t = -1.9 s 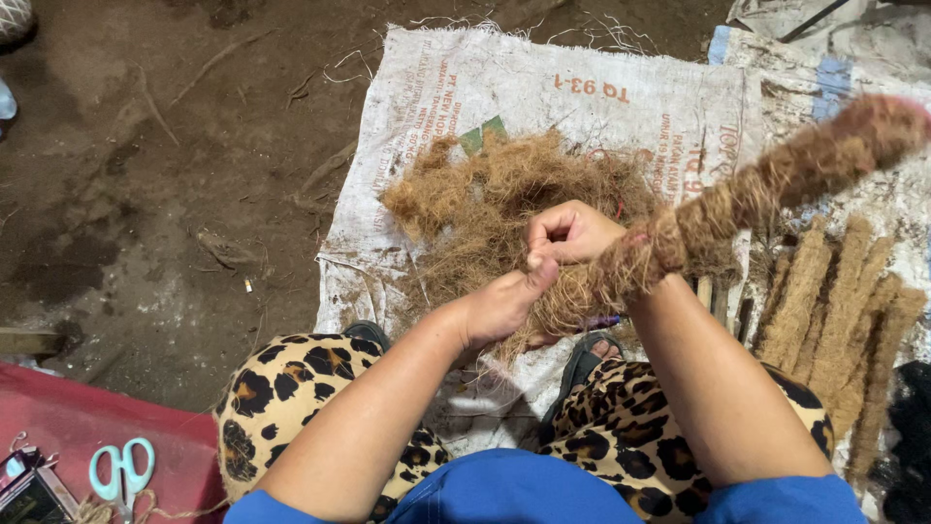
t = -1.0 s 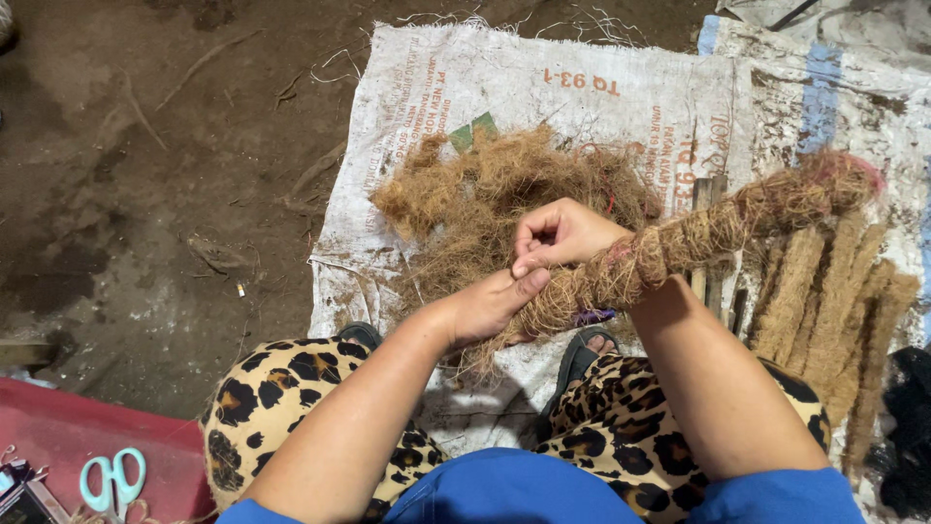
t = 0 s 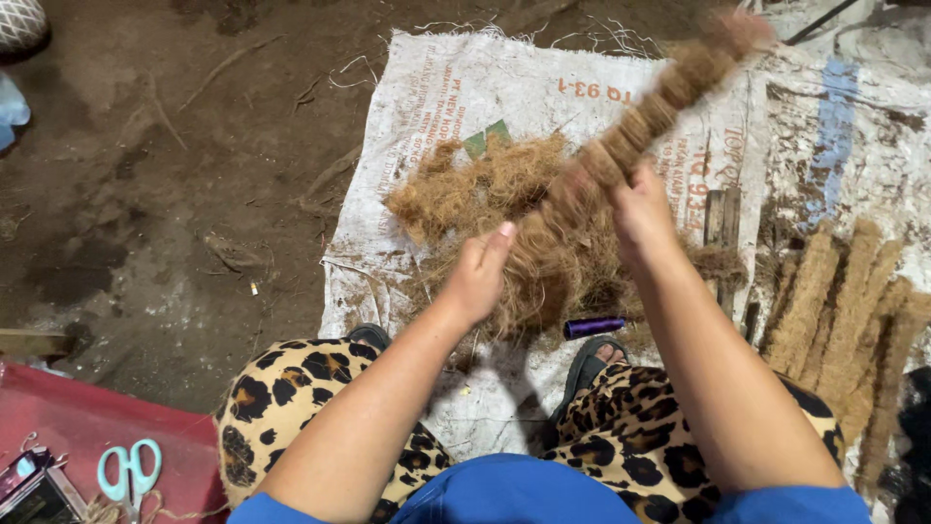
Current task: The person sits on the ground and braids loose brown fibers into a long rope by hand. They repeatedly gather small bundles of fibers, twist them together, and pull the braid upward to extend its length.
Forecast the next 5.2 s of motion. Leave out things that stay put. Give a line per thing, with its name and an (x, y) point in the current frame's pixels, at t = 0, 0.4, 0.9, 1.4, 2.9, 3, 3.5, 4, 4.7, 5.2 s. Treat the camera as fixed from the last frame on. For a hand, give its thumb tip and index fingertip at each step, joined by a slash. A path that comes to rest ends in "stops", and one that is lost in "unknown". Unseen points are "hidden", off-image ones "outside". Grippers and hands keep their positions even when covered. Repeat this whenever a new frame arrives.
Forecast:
stick wrapped in brown coconut fiber: (582, 185) (542, 159) (545, 170) (552, 170) (574, 170) (576, 171) (585, 172) (563, 170) (567, 164) (575, 163)
left hand: (507, 225)/(522, 227) (485, 210)/(504, 242) (498, 215)/(507, 182) (495, 200)/(508, 166) (492, 195)/(483, 213) (470, 178)/(470, 204) (511, 214)/(521, 215) (508, 242)/(523, 244) (531, 272)/(543, 269) (516, 253)/(514, 255)
right hand: (591, 170)/(591, 158) (513, 244)/(509, 228) (517, 238)/(518, 211) (535, 230)/(550, 200) (568, 233)/(561, 198) (566, 232)/(560, 195) (577, 219)/(574, 191) (562, 222)/(564, 203) (555, 215)/(563, 204) (579, 196)/(592, 194)

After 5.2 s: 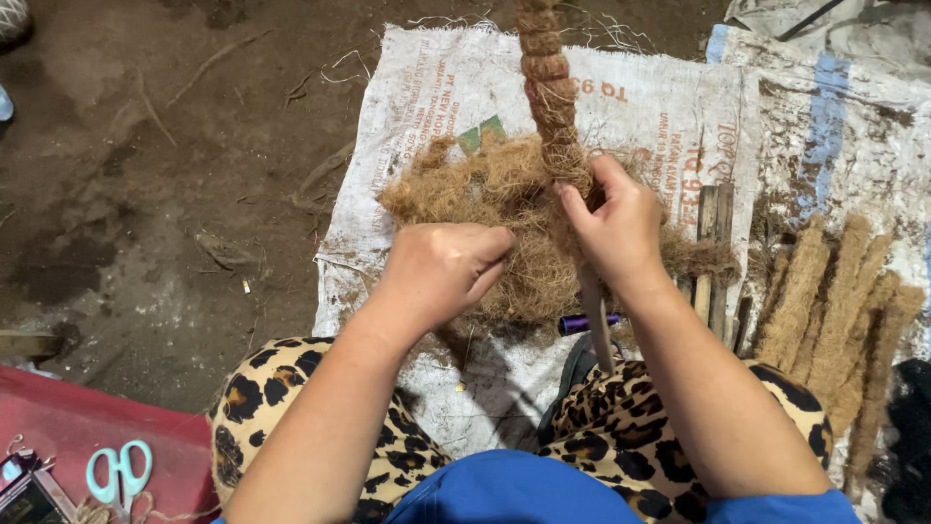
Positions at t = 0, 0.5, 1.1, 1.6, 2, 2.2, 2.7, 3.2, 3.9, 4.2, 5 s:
stick wrapped in brown coconut fiber: (563, 157) (557, 145) (555, 150) (558, 156) (556, 151) (546, 156) (514, 163) (502, 164) (519, 162) (501, 163) (516, 164)
left hand: (504, 251)/(503, 253) (533, 273)/(547, 273) (545, 274)/(547, 268) (528, 274)/(530, 272) (548, 287)/(548, 284) (554, 278)/(533, 260) (507, 221)/(504, 216) (507, 215)/(468, 205) (519, 242)/(482, 208) (512, 230)/(506, 207) (507, 222)/(496, 239)
right hand: (567, 190)/(581, 189) (564, 183)/(575, 179) (530, 193)/(548, 197) (523, 198)/(546, 204) (521, 204)/(522, 201) (523, 204)/(529, 207) (503, 225)/(501, 225) (563, 200)/(567, 221) (579, 189)/(575, 221) (572, 177)/(577, 206) (535, 200)/(538, 224)

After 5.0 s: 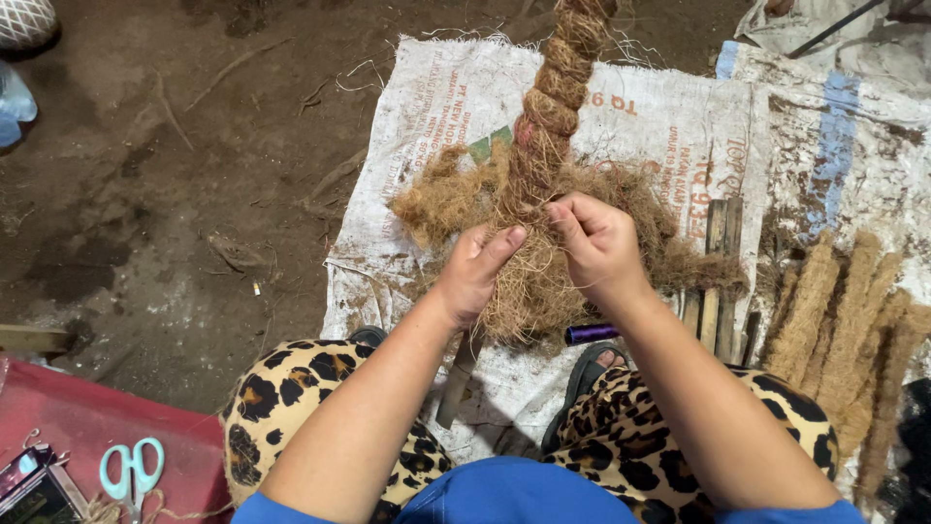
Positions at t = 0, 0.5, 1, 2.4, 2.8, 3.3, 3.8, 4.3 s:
stick wrapped in brown coconut fiber: (534, 175) (539, 177) (550, 185) (499, 165) (510, 168) (524, 177) (571, 199) (576, 209)
left hand: (522, 231)/(509, 247) (525, 238)/(526, 225) (522, 249)/(531, 306) (502, 207)/(469, 192) (504, 218)/(495, 195) (504, 234)/(525, 251) (527, 293)/(530, 315) (524, 292)/(553, 340)
right hand: (552, 210)/(553, 234) (555, 230)/(571, 254) (549, 244)/(574, 247) (571, 228)/(588, 251) (594, 224)/(617, 250) (551, 232)/(577, 252) (551, 252)/(556, 261) (532, 271)/(517, 248)

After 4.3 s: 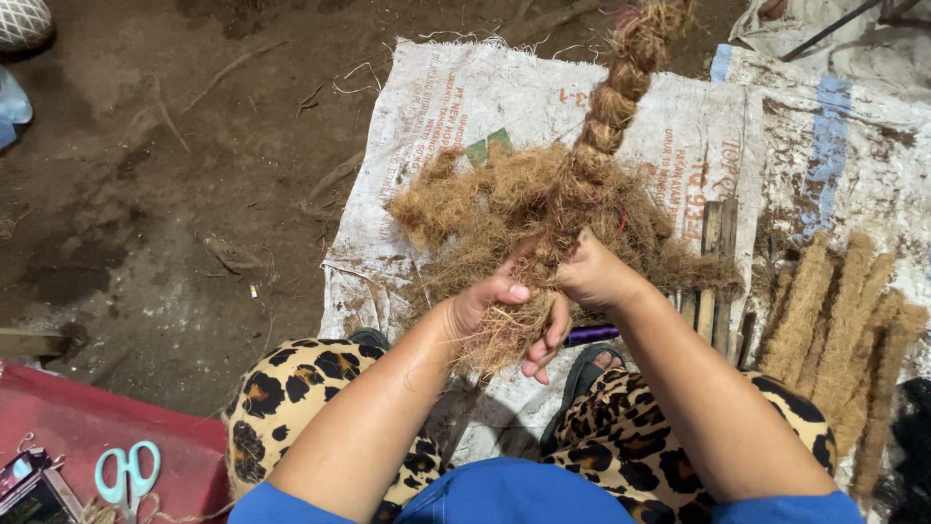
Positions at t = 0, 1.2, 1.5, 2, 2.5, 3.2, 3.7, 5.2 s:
stick wrapped in brown coconut fiber: (572, 207) (563, 170) (543, 173) (529, 172) (551, 185) (551, 192) (539, 177) (528, 175)
left hand: (520, 290)/(549, 337) (524, 243)/(507, 225) (526, 236)/(530, 231) (513, 231)/(521, 224) (507, 265)/(519, 303) (508, 248)/(552, 294) (516, 229)/(525, 233) (497, 229)/(490, 205)
right hand: (528, 269)/(513, 247) (555, 234)/(561, 244) (544, 222)/(536, 221) (566, 234)/(589, 256) (547, 249)/(541, 249) (555, 244)/(542, 254) (538, 233)/(541, 238) (541, 236)/(563, 260)

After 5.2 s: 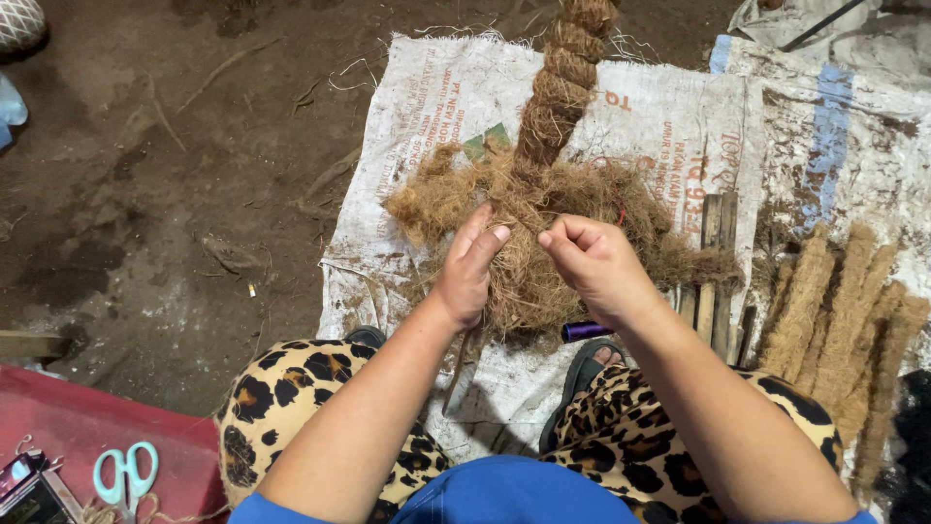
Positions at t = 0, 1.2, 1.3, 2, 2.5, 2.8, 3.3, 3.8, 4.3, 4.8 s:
stick wrapped in brown coconut fiber: (528, 175) (551, 188) (552, 183) (546, 182) (551, 184) (548, 183) (519, 182) (522, 182) (535, 188) (541, 198)
left hand: (497, 229)/(491, 205) (505, 233)/(541, 246) (492, 217)/(531, 231) (520, 244)/(507, 215) (521, 242)/(504, 222) (517, 240)/(501, 211) (492, 228)/(514, 228) (486, 229)/(516, 249) (488, 237)/(516, 279) (496, 244)/(529, 316)
right hand: (541, 236)/(563, 260) (539, 258)/(536, 255) (545, 248)/(540, 241) (540, 248)/(561, 270) (550, 235)/(558, 262) (527, 251)/(535, 278) (529, 263)/(544, 282) (536, 252)/(553, 275) (533, 253)/(537, 261) (538, 271)/(543, 275)

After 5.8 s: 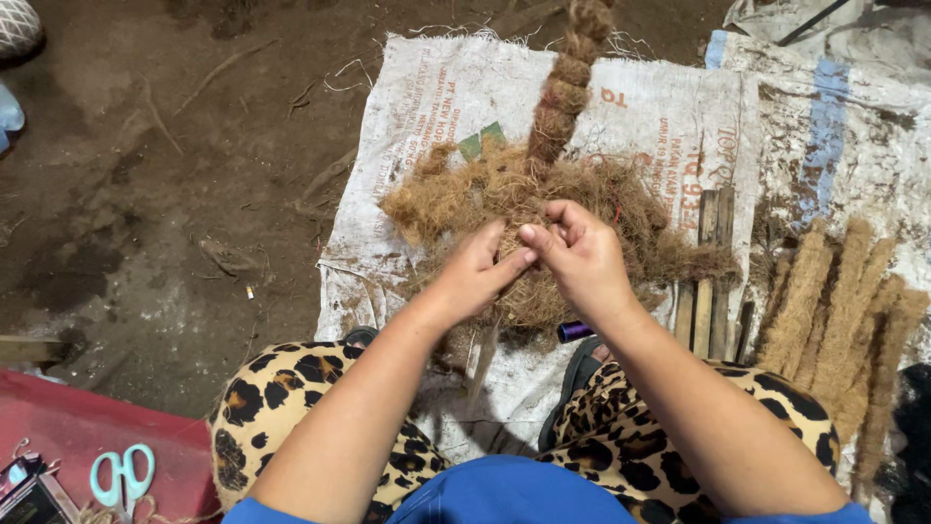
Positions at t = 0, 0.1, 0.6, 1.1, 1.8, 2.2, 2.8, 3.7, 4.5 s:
stick wrapped in brown coconut fiber: (535, 175) (533, 175) (505, 176) (500, 178) (533, 191) (545, 184) (539, 177) (526, 179) (559, 195)
left hand: (535, 253)/(508, 218) (529, 249)/(527, 236) (495, 239)/(479, 218) (482, 242)/(505, 249) (483, 258)/(532, 313) (483, 216)/(524, 229) (529, 242)/(500, 210) (512, 246)/(485, 217) (500, 269)/(529, 286)
right hand: (529, 230)/(530, 220) (527, 227)/(529, 218) (537, 241)/(558, 267) (527, 233)/(555, 262) (523, 263)/(543, 263) (534, 233)/(536, 234) (541, 238)/(556, 241) (536, 250)/(551, 269) (537, 277)/(592, 252)

